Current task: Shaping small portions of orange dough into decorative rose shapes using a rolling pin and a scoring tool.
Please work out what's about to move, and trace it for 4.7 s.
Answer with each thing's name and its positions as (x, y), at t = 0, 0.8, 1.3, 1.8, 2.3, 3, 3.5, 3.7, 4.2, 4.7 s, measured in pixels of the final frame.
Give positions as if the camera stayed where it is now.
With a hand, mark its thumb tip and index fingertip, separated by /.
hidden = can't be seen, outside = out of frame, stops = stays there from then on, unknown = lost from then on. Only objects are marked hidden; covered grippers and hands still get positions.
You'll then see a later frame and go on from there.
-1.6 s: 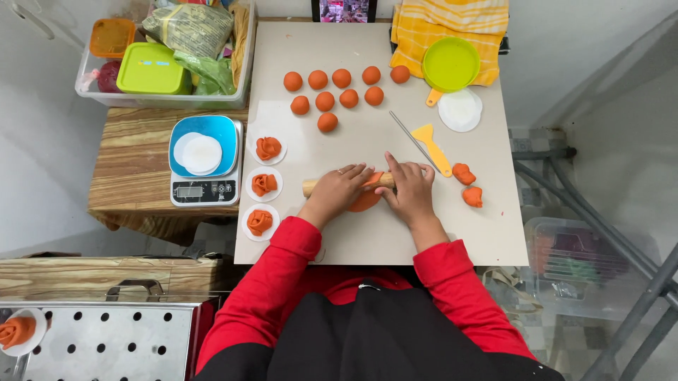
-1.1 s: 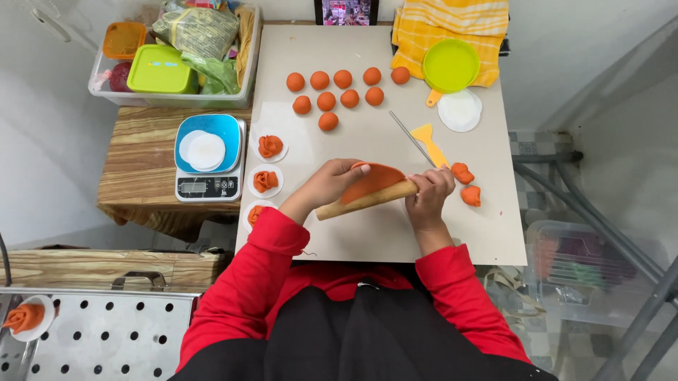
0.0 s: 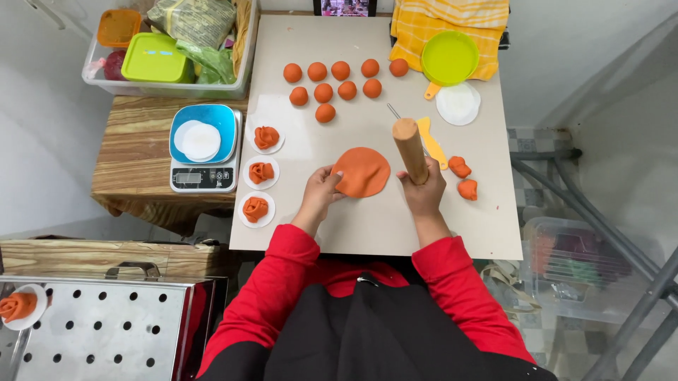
wooden rolling pin: (412, 155) (416, 148) (358, 165) (351, 172) (349, 185) (335, 151) (331, 138) (333, 140) (408, 127) (422, 139)
flat orange dough disc: (360, 173) (380, 156) (349, 169) stops
left hand: (341, 171)/(338, 166) (373, 144)/(370, 149) (306, 146)/(298, 129) (335, 142)/(320, 122) (334, 196)/(320, 175) (317, 143)/(293, 123) (319, 147)/(299, 124) (333, 173)/(319, 147) stops
right hand: (398, 170)/(420, 162) (397, 168)/(418, 161) (365, 180)/(380, 164) (355, 191)/(369, 159) (371, 183)/(365, 176) (336, 122)/(336, 96) (337, 102)/(337, 82) (330, 152)/(334, 132) (403, 134)/(416, 121) (415, 150)/(427, 127)

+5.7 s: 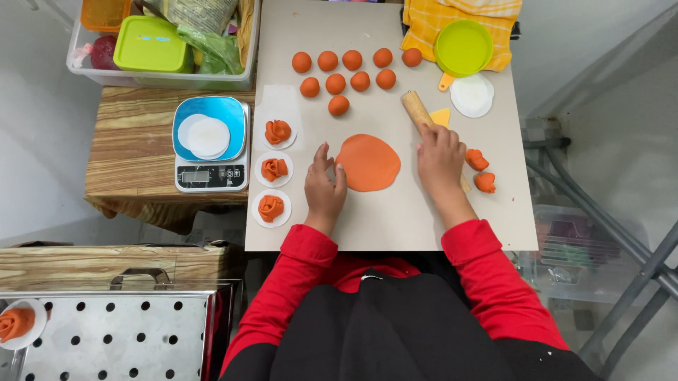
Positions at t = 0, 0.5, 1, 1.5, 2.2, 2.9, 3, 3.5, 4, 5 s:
flat orange dough disc: (368, 163) (360, 167) (373, 177) stops
left hand: (338, 167)/(325, 145) (327, 164)/(320, 145) (359, 174)/(361, 173) (346, 157)/(333, 138) (355, 183)/(339, 165) (367, 180)/(351, 159) (369, 179)/(353, 158) (379, 181)/(356, 157) (383, 186)/(360, 157) (347, 168)/(339, 152)
right hand: (421, 148)/(424, 127) (352, 140)/(354, 139) (383, 159)/(385, 160) (404, 134)/(401, 121) (395, 194)/(395, 177) (392, 195)/(392, 179) (392, 194)/(392, 179) (393, 194)/(392, 179) (393, 194)/(392, 179) (482, 194)/(495, 186)

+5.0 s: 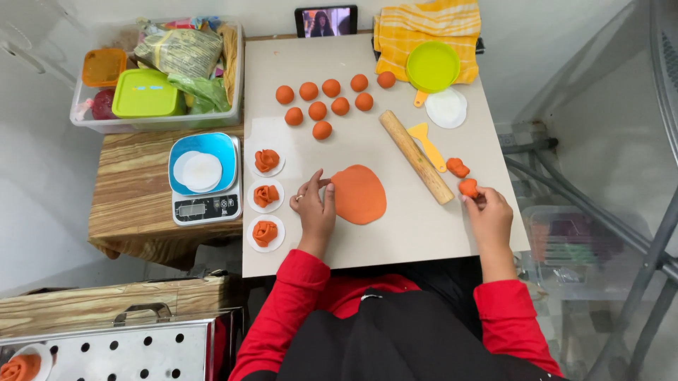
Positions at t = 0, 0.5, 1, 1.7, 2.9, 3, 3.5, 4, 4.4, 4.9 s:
tiny orange dough piece: hidden hidden hidden hidden hidden hidden (481, 212) (461, 197) (428, 186) (391, 174)
right hand: (466, 198)/(477, 190) (476, 196)/(476, 190) (478, 198)/(474, 192) (474, 199)/(475, 191) (476, 222)/(480, 216) (476, 215)/(482, 210) (483, 214)/(482, 206) (469, 191)/(468, 179) (397, 174)/(392, 196) (398, 171)/(394, 165)

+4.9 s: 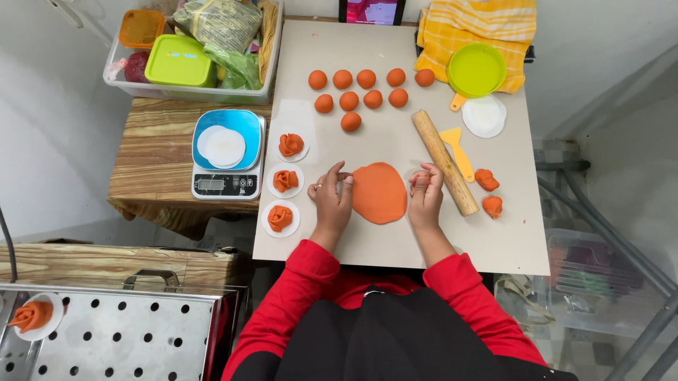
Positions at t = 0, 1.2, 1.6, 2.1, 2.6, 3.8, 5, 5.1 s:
tiny orange dough piece: (417, 177) (401, 178) (379, 188) (379, 189) (379, 186) (381, 189) stops
left hand: (349, 178)/(344, 164) (348, 177)/(344, 163) (351, 178)/(349, 166) (374, 198)/(374, 192) (374, 193)/(374, 190) (376, 194)/(377, 190) (369, 193)/(375, 192) (370, 193)/(374, 193)
right hand: (426, 175)/(422, 168) (406, 183)/(396, 170) (376, 193)/(377, 185) (381, 196)/(383, 176) (382, 192)/(381, 180) stops

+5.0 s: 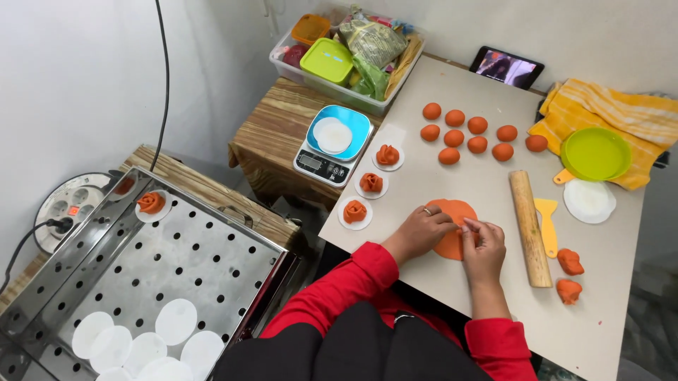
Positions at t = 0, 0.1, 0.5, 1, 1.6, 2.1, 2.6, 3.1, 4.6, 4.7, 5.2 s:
yellow plastic scraper: (548, 225) (548, 225) (548, 225) (548, 225) (563, 219) (512, 235) (473, 232) (476, 242) (482, 224) (488, 224) (496, 210)
right hand: (464, 228)/(466, 221) (464, 228)/(466, 222) (540, 218)/(547, 216) (552, 239)/(573, 248) (552, 238)/(560, 247) (518, 226)/(524, 221) (470, 227)/(479, 221) (469, 239)/(475, 235) (473, 223)/(485, 223) (481, 223)/(492, 223) (485, 208)/(501, 198)

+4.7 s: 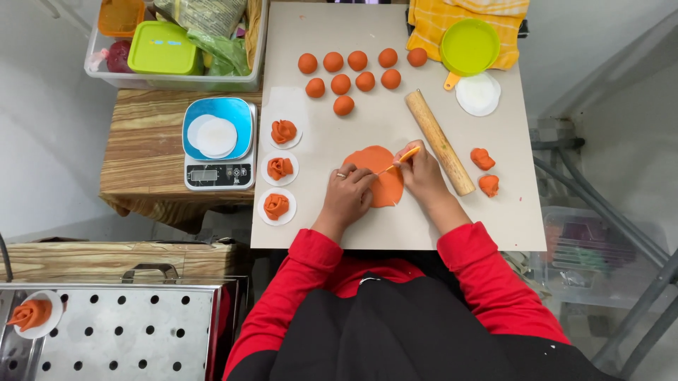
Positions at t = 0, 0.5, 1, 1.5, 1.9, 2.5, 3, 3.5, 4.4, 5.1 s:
yellow plastic scraper: (402, 159) (402, 143) (379, 156) (375, 152) (364, 123) (355, 160) (363, 165) (356, 165) (360, 176) (364, 180)
left hand: (363, 187)/(375, 178) (359, 178)/(367, 176) (367, 179)/(366, 178) (366, 178)/(365, 176) (351, 167)/(351, 156) (359, 167)/(361, 168) (364, 171)/(362, 172) (355, 172)/(354, 169) (365, 189)/(363, 193) (364, 189)/(364, 193)
right hand: (395, 161)/(404, 157) (392, 146)/(402, 131) (372, 161)/(374, 144) (365, 159)/(365, 149) (356, 132)/(356, 122) (390, 165)/(401, 148) (399, 171)/(407, 162) stops

